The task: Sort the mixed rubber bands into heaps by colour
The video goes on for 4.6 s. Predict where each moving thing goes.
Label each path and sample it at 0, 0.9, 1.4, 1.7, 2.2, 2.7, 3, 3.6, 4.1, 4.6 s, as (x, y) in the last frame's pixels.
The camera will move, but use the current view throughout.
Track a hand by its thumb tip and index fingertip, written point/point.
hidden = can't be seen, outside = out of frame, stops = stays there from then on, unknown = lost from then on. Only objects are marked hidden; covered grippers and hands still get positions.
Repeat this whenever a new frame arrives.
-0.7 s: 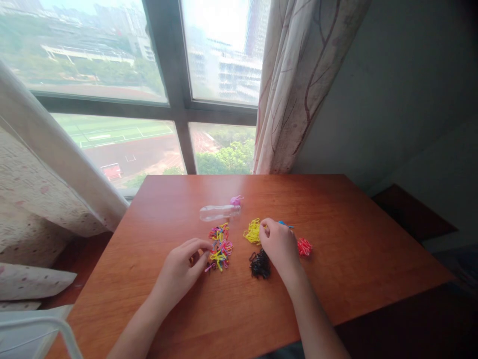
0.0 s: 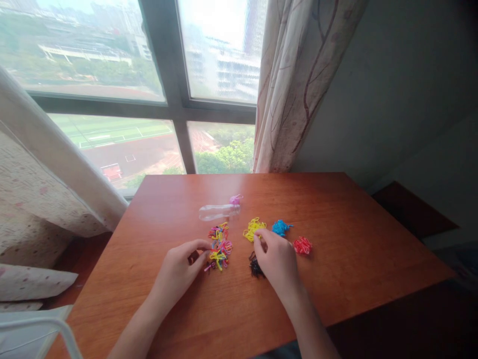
yellow rubber band: hidden hidden hidden (211, 257) (211, 253) (251, 226) (255, 221) hidden hidden hidden
yellow rubber band: hidden hidden hidden hidden hidden hidden hidden (220, 261) (218, 262) (253, 237)
left hand: (208, 253)/(211, 253) (212, 254)/(214, 256) (202, 257)/(205, 259) (204, 259)/(203, 265) (208, 252)/(206, 258) (247, 227)/(249, 231) (252, 222)/(254, 227) (212, 256)/(214, 256) (216, 264)/(220, 270) (210, 262)/(215, 264)
right hand: (258, 237)/(253, 238) (226, 275)/(221, 275) (226, 275)/(221, 276) (226, 274)/(221, 276) (226, 273)/(221, 275) (228, 273)/(221, 277) (228, 273)/(221, 277) (227, 271)/(220, 274) (223, 273)/(216, 280) (258, 242)/(253, 245)

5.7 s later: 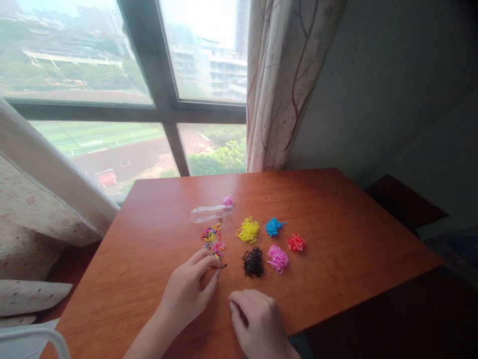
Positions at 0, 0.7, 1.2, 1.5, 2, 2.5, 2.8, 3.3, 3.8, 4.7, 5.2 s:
black rubber band: (223, 266) (251, 259) hidden hidden hidden hidden hidden hidden hidden hidden hidden
red rubber band: hidden hidden hidden hidden hidden (201, 266) (201, 266) (238, 254) (301, 241) hidden hidden
left hand: (215, 269)/(222, 272) (246, 264)/(249, 269) (228, 261)/(233, 265) (202, 270)/(203, 272) (200, 272)/(203, 275) (195, 269)/(198, 272) (195, 270)/(198, 273) (196, 271)/(199, 272) stops
right hand: (238, 302)/(230, 312) (239, 301)/(236, 313) (238, 302)/(232, 312) (235, 297)/(230, 306) (221, 275)/(216, 276) (205, 270)/(203, 273) (207, 268)/(204, 275) (245, 255)/(238, 256) (308, 244)/(303, 241) (266, 273)/(257, 267) (235, 296)/(227, 300)

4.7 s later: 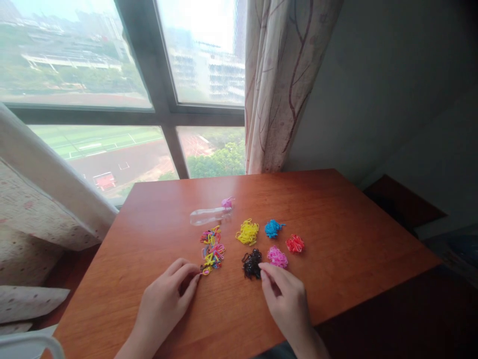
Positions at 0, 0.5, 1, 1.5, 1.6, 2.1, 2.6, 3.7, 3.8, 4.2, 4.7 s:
left hand: (197, 276)/(200, 278) (199, 275)/(200, 277) (200, 276)/(200, 278) (202, 274)/(205, 271) (201, 269)/(206, 263) (202, 261)/(205, 262) (202, 264)/(205, 264) (214, 242)/(216, 241) (206, 253)/(207, 254) (195, 274)/(198, 273) (198, 276)/(203, 274)
right hand: (266, 275)/(257, 269) (235, 299)/(226, 303) (234, 299)/(227, 305) (234, 300)/(227, 306) (234, 300)/(227, 306) (234, 299)/(228, 305) (234, 299)/(228, 305) (233, 299)/(229, 307) (233, 298)/(228, 306) (215, 289)/(210, 290) (214, 283)/(208, 287)

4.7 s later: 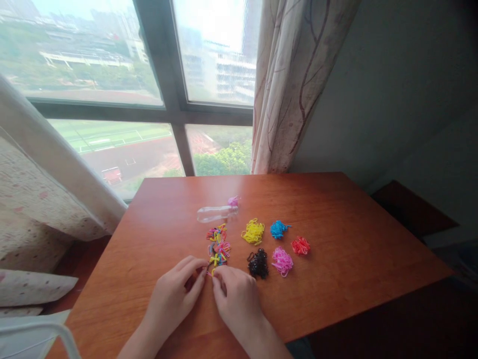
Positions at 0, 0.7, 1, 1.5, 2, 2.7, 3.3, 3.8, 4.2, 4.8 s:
pink rubber band: (210, 273) (213, 278) (219, 280) (288, 263) (289, 258) hidden hidden hidden hidden hidden
yellow rubber band: (213, 271) (214, 275) (209, 272) (210, 268) (212, 268) (213, 267) (232, 251) (250, 230) (250, 239) (248, 228)
left hand: (204, 272)/(209, 270) (211, 279)/(215, 279) (207, 277)/(209, 278) (207, 273)/(210, 274) (208, 273)/(211, 273) (209, 274)/(212, 274) (227, 254)/(232, 255) (244, 232)/(247, 233) (244, 245)/(245, 249) (242, 230)/(244, 233)
right hand: (219, 279)/(214, 283) (219, 282)/(211, 286) (228, 282)/(222, 288) (292, 267)/(289, 265) (293, 260)/(288, 261) (298, 260)/(294, 263) (237, 298)/(230, 307) (233, 304)/(226, 309) stops

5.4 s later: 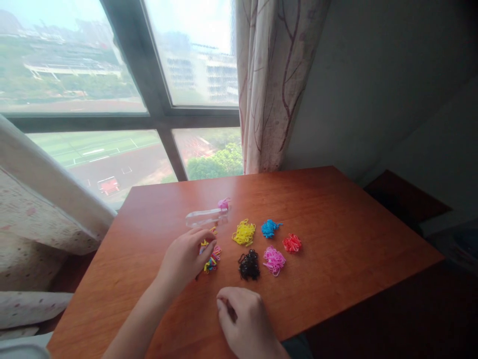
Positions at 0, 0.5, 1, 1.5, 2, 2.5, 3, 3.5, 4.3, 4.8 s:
black rubber band: hidden hidden (215, 264) (250, 266) (254, 263) hidden hidden hidden hidden hidden
yellow rubber band: hidden hidden hidden hidden hidden (215, 263) (215, 263) (216, 262) (244, 229) hidden
left hand: (213, 243)/(214, 245) (199, 268)/(200, 272) (198, 267)/(200, 271) (199, 268)/(201, 272) (199, 267)/(200, 272) (194, 267)/(195, 272) (197, 270)/(201, 270) (197, 270)/(202, 270) (197, 271)/(201, 271) (199, 273)/(202, 273)
right hand: (226, 304)/(219, 312) (223, 278)/(216, 269) (221, 273)/(215, 274) (252, 268)/(249, 274) (259, 264)/(256, 270) (248, 274)/(242, 278) (223, 275)/(219, 274) (222, 267)/(221, 270) (248, 232)/(247, 233) (235, 251)/(233, 251)

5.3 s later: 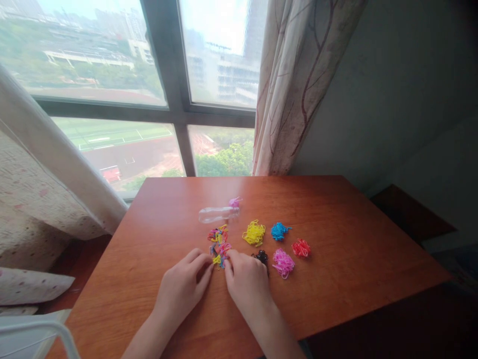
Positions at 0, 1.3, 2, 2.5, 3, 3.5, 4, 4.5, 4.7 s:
yellow rubber band: hidden (217, 259) (209, 265) (209, 264) (212, 253) (251, 228) hidden hidden hidden
yellow rubber band: hidden (221, 263) (207, 275) (207, 280) stops
left hand: (211, 265)/(212, 267) (211, 264)/(212, 265) (204, 261)/(205, 266) (201, 262)/(208, 260) (209, 256)/(212, 256) (251, 229)/(251, 230) (220, 242)/(222, 242) (200, 261)/(201, 266) (202, 262)/(204, 267)
right hand: (231, 262)/(228, 263) (230, 262)/(227, 258) (226, 268)/(223, 266) (223, 272)/(221, 274) (226, 275)/(224, 277) (227, 291)/(221, 291) (230, 277)/(225, 277) (230, 264)/(227, 261) (231, 261)/(227, 258)

